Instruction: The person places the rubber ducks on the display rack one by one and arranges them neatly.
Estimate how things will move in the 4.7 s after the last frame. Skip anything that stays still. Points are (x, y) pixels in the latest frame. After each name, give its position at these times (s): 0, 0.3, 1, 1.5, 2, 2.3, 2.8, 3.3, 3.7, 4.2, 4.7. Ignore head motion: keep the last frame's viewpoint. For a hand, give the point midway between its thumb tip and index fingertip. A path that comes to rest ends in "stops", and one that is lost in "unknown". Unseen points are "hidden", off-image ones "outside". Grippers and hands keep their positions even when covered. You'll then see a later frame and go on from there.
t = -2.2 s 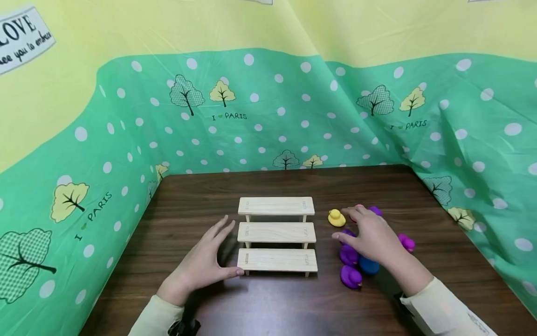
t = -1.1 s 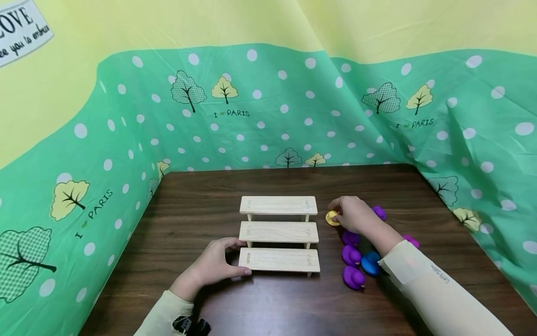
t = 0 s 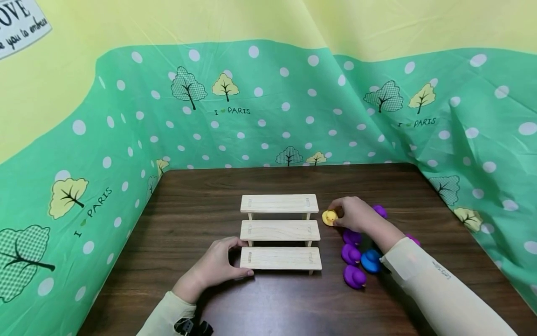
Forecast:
yellow rubber duck: (330, 217) (330, 217) (332, 200) (328, 189) (309, 186) (295, 187) (275, 192) (264, 194) (257, 199) stops
right hand: (341, 219) (337, 220) (340, 199) (337, 190) (318, 186) (302, 188) (280, 192) (269, 195) (261, 198) (258, 201) (260, 202)

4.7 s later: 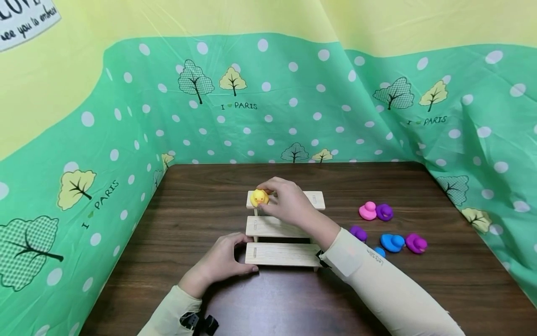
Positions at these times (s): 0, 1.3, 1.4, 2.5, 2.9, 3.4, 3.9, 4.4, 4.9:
right hand: (266, 199) (336, 185) (343, 184) (397, 198) (398, 207) (395, 212) (395, 213) (395, 212) (397, 207)

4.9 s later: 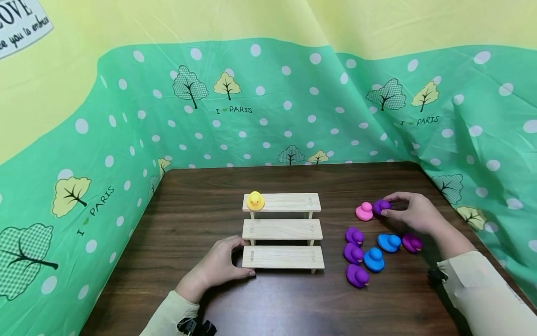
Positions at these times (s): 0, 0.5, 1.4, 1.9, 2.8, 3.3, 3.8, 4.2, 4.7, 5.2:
purple rubber duck: (383, 207) (377, 199) (346, 191) (322, 190) (292, 195) (284, 198) stops
right hand: (392, 207) (387, 199) (355, 192) (331, 190) (300, 197) (291, 198) stops

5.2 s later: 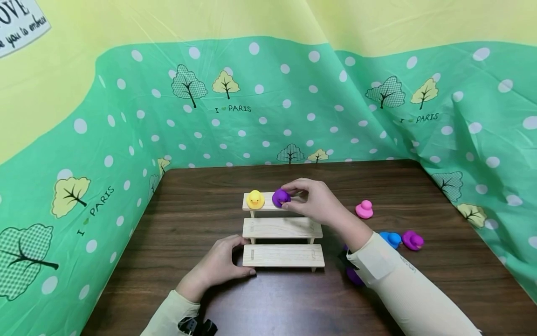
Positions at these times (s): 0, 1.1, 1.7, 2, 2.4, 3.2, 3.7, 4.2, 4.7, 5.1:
magenta rubber duck: (412, 241) (412, 241) (412, 241) (412, 241) (412, 241) (412, 241) (413, 241) (415, 241) (416, 239) (410, 230)
right hand: (291, 199) (327, 196) (351, 198) (367, 198) (386, 204) (415, 223) (421, 235) (420, 242) (421, 239) (417, 231)

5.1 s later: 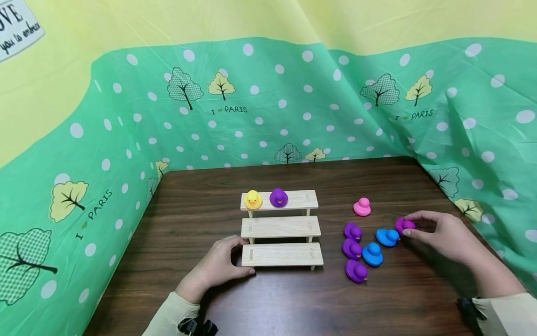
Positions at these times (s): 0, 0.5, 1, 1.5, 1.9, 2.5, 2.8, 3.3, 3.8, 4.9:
magenta rubber duck: (405, 226) (393, 215) (378, 205) (357, 199) (340, 198) (316, 196) (309, 197) stops
right hand: (414, 227) (404, 215) (388, 204) (366, 200) (348, 199) (323, 197) (317, 198) (314, 198) (320, 197) (383, 213)

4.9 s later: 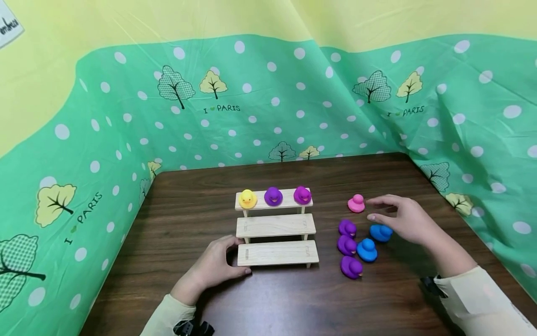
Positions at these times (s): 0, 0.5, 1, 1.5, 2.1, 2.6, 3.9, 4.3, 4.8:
blue rubber duck: (381, 232) (381, 232) (381, 235) (385, 236) (385, 235) (384, 226) (323, 219) (305, 223) (280, 228)
right hand: (377, 210) (388, 224) (391, 232) (392, 236) (394, 236) (391, 225) (334, 220) (315, 225) (288, 230)

